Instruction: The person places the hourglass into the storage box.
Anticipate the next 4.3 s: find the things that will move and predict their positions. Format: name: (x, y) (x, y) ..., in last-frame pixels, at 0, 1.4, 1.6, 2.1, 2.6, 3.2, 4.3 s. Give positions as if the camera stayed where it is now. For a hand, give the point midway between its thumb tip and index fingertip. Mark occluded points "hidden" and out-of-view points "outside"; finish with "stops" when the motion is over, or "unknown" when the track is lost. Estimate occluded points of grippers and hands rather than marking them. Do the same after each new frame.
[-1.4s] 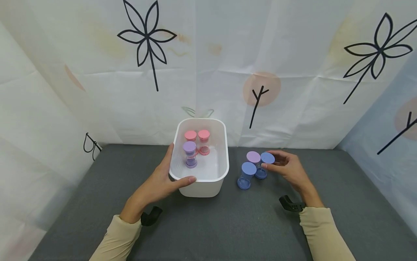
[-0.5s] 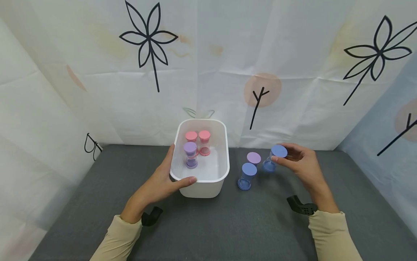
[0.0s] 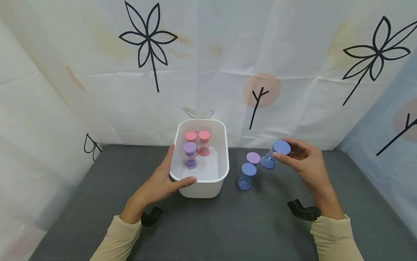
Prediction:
blue hourglass: (275, 154) (233, 135) (222, 132) (207, 139) (206, 147) (205, 150) (204, 155)
right hand: (277, 149) (231, 127) (218, 124) (200, 132) (199, 141) (201, 147) (201, 147)

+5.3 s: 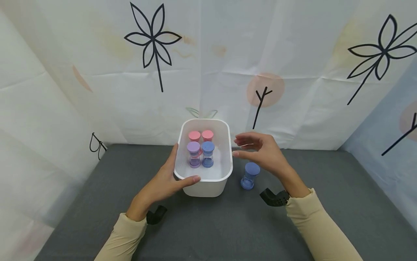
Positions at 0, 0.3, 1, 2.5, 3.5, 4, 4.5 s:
blue hourglass: (250, 176) (250, 176) (250, 176) (251, 176) (251, 175) (258, 164) (264, 160)
right hand: (234, 147) (247, 153) (263, 164) (250, 175) (250, 174) (259, 159) (264, 152)

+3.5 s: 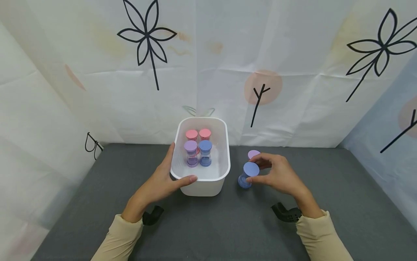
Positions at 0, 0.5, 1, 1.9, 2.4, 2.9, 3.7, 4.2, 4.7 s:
blue hourglass: (248, 175) (255, 164) (259, 160) (220, 143) (199, 148) (193, 155) (189, 162) stops
right hand: (248, 173) (257, 158) (262, 151) (218, 132) (195, 138) (186, 145) (183, 156) (183, 159) (183, 160)

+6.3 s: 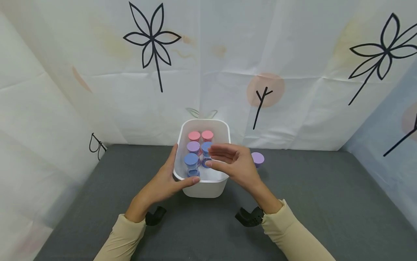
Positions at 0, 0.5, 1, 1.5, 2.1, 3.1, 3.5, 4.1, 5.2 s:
purple hourglass: (257, 160) (257, 160) (257, 160) (257, 160) (257, 160) (256, 163) (259, 157) (266, 147) (214, 155)
right hand: (208, 157) (225, 160) (237, 154) (261, 146) (259, 155) (256, 157) (259, 152) (257, 142) (204, 147)

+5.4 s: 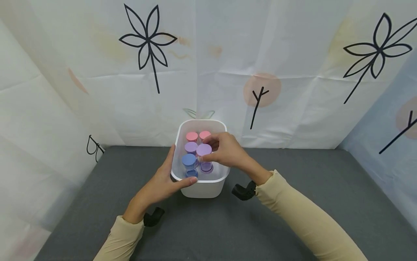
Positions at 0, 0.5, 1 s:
right hand: (200, 153) (201, 160) (202, 163)

